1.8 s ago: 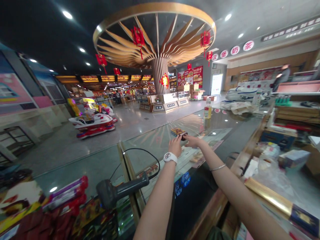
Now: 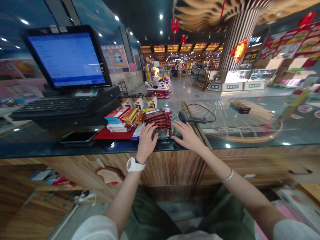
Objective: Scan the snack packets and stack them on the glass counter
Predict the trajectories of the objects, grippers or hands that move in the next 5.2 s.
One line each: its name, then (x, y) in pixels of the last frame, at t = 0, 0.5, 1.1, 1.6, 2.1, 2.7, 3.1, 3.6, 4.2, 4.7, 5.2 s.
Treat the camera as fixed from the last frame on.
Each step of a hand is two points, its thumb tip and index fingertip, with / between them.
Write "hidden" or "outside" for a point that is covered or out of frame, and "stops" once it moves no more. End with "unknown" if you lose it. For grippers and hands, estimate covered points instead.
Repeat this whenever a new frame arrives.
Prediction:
teal snack box: (162, 134) (162, 134) (160, 137) (164, 133) (180, 111) (188, 96) (187, 100) (188, 99) (187, 94) (188, 97) (186, 95)
left hand: (156, 133)/(158, 126) (155, 137)/(154, 131) (158, 141)/(156, 136) (159, 138)/(159, 131) (168, 115)/(173, 109) (176, 101)/(181, 96) (176, 103)/(181, 98) (181, 104)/(181, 100) (179, 98)/(180, 95) (179, 101)/(180, 98) (177, 99)/(177, 97)
right hand: (174, 136)/(171, 124) (169, 141)/(168, 129) (169, 141)/(169, 136) (174, 134)/(174, 131) (188, 113)/(188, 109) (193, 101)/(193, 98) (191, 105)/(189, 102) (193, 103)/(191, 100) (187, 116)/(186, 111) (187, 124)/(183, 117) (192, 120)/(188, 115)

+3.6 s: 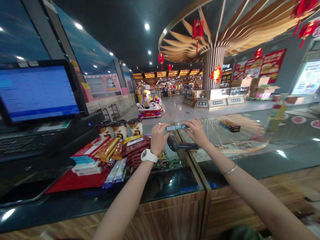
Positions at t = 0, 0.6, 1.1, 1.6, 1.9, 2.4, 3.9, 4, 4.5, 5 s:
teal snack box: (176, 127) (175, 121) (176, 125) (174, 123) (170, 122) (169, 123) (171, 123) (172, 124) (175, 125) (174, 125)
black barcode scanner: (179, 145) (179, 145) (178, 145) (181, 143) (191, 134) (190, 135) (180, 143) (179, 145) stops
left hand: (170, 131)/(170, 127) (168, 125)/(168, 121) (168, 128)/(169, 125) (165, 126)/(166, 123) (162, 125)/(162, 122) (161, 126)/(161, 123) (163, 126)/(164, 123) (164, 126)/(165, 124) (166, 127)/(167, 124) (166, 127)/(167, 124)
right hand: (184, 129)/(181, 125) (179, 144)/(177, 138) (180, 153)/(176, 144) (185, 149)/(180, 143) (191, 142)/(187, 132) (190, 143)/(190, 138) (184, 150)/(181, 140) (183, 152)/(179, 142) (181, 155)/(177, 144) (181, 140)/(175, 131)

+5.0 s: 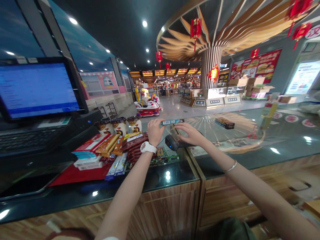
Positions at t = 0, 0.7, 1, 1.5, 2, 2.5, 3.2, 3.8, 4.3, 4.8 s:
teal snack box: (172, 122) (174, 123) (175, 121) (180, 124) (213, 115) (226, 112) (223, 115) (223, 115) (225, 119) (225, 119)
left hand: (164, 124)/(165, 121) (165, 125)/(167, 120) (166, 126)/(168, 122) (168, 125)/(170, 122) (201, 121)/(205, 113) (218, 122)/(222, 113) (216, 124)/(222, 115) (217, 125)/(222, 117) (217, 122)/(218, 114) (196, 128)/(196, 119)
right hand: (178, 135)/(172, 127) (185, 124)/(182, 121) (185, 125)/(181, 122) (185, 129)/(182, 124) (214, 120)/(215, 116) (226, 117)/(228, 114) (224, 118)/(225, 116) (224, 120)/(226, 118) (223, 123)/(222, 115) (206, 128)/(204, 118)

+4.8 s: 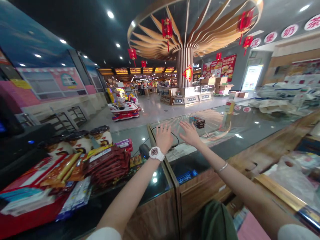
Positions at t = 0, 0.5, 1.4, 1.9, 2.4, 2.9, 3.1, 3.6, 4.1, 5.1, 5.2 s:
dark red snack packet: (104, 155) (104, 155) (108, 161) (109, 161) (111, 158) (139, 138) (147, 135) (145, 138) (147, 142) (137, 135) (136, 135)
left hand: (170, 135)/(171, 126) (140, 158)/(140, 147) (101, 176)/(100, 164) (101, 176)/(101, 167) (100, 168)/(105, 160) (134, 147)/(137, 140) (147, 147)/(142, 139) (146, 149)/(140, 143) (142, 151)/(142, 144) (133, 145)/(133, 139) (133, 145)/(132, 139)
right hand: (180, 134)/(178, 123) (148, 154)/(143, 141) (115, 170)/(110, 159) (115, 168)/(112, 162) (118, 159)/(113, 156) (147, 139)/(142, 138) (154, 137)/(150, 136) (154, 140)/(149, 138) (153, 149)/(146, 134) (155, 151)/(151, 142) (157, 160)/(151, 146)

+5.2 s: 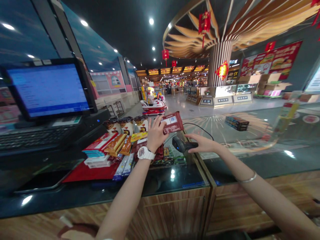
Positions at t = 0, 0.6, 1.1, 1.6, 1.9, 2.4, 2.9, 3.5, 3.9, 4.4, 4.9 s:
black barcode scanner: (184, 145) (184, 145) (188, 136) (193, 130) (193, 130) (193, 129) (185, 143) (183, 147) (183, 144) stops
dark red snack packet: (171, 123) (173, 125) (169, 122) (169, 124) (168, 124) (168, 124) (168, 123) (171, 125) (178, 127) (186, 131) (206, 128)
left hand: (168, 132)/(168, 126) (169, 133)/(169, 128) (165, 131)/(165, 126) (164, 132)/(166, 128) (164, 133)/(166, 129) (164, 133)/(166, 128) (165, 132)/(165, 127) (168, 133)/(169, 129) (173, 136)/(174, 131) (180, 140)/(182, 135) (202, 137)/(203, 130)
right hand: (189, 151)/(183, 136) (190, 151)/(184, 144) (191, 143)/(189, 137) (193, 136)/(191, 128) (192, 136)/(191, 128) (193, 136)/(192, 128) (190, 148)/(184, 140) (189, 153)/(182, 144) (191, 138)/(187, 128) (192, 140)/(187, 129) (213, 136)/(207, 124)

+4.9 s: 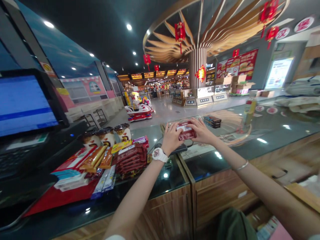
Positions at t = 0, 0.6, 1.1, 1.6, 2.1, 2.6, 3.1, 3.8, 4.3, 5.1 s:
dark red snack packet: (186, 131) (211, 134) (211, 134) (208, 135) (207, 134) (202, 128) (200, 125) stops
left hand: (183, 140)/(183, 134) (210, 142)/(208, 135) (212, 142)/(208, 134) (210, 143)/(210, 140) (212, 146)/(209, 141) (206, 137)/(202, 131) (203, 132)/(201, 127) (204, 133)/(203, 130) (204, 134)/(203, 130) (195, 141)/(195, 133)
right hand: (192, 138)/(186, 128) (217, 141)/(210, 130) (218, 141)/(210, 132) (220, 141)/(213, 137) (218, 145)/(212, 138) (207, 136)/(205, 131) (206, 132)/(204, 128) (207, 133)/(205, 128) (207, 133)/(205, 128) (201, 139)/(195, 129)

